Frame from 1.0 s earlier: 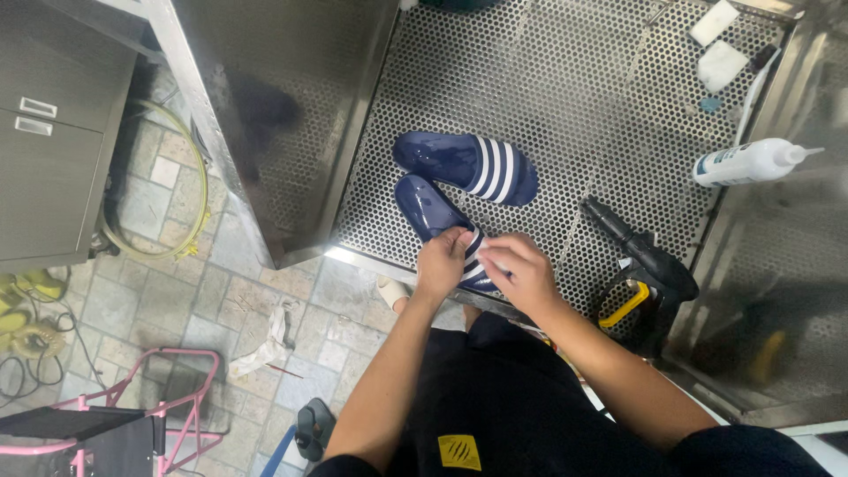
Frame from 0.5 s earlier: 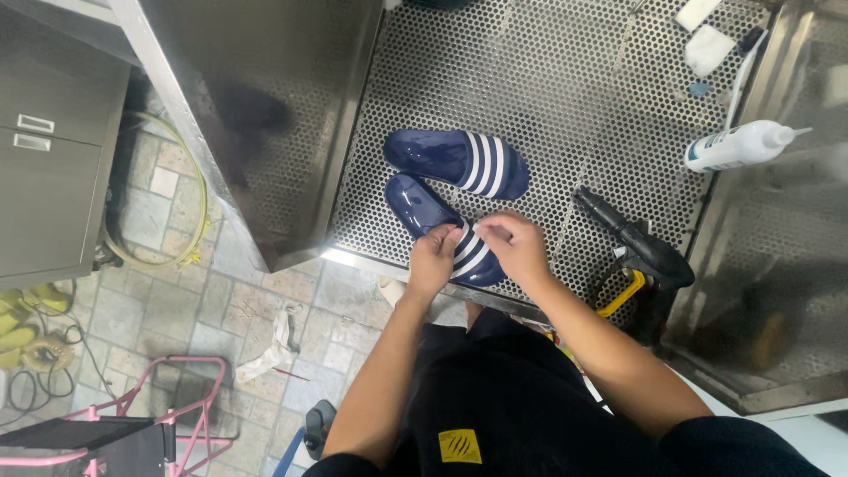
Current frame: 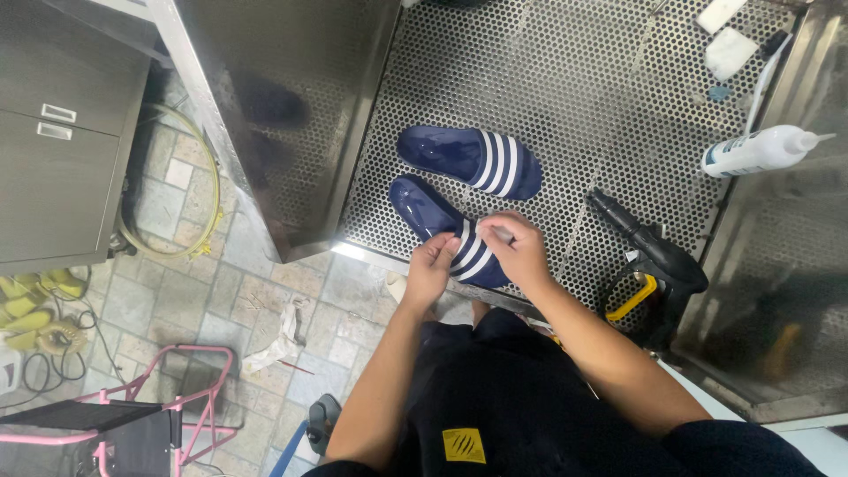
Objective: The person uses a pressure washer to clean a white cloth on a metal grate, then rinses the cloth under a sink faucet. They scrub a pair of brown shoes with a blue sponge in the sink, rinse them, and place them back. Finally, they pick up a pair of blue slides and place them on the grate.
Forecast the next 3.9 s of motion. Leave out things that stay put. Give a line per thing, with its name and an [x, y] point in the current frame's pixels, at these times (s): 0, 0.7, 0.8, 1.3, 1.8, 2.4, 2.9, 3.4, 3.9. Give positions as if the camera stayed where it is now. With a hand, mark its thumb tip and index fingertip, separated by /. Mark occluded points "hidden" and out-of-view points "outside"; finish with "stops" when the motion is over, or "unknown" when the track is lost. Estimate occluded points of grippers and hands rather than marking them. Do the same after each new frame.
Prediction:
navy slide with white stripes: [449, 233] [441, 242] [439, 245] [440, 242] [446, 249] [454, 247] stops
small white sponge piece: [480, 227] [475, 230] [468, 253] [465, 259] [482, 243] [477, 251] [481, 239] [484, 236] [478, 258]
left hand: [457, 241]/[466, 240] [461, 228]/[459, 234] [460, 227]/[460, 233] [460, 225]/[463, 234] [465, 232]/[467, 240] [471, 232]/[479, 246] [473, 231]/[480, 244] stops
right hand: [482, 232]/[482, 226] [477, 240]/[477, 231] [467, 261]/[468, 254] [474, 260]/[471, 255] [481, 259]/[482, 253] [476, 267]/[480, 260] [481, 249]/[483, 245] [487, 239]/[489, 235] [478, 266]/[480, 261]

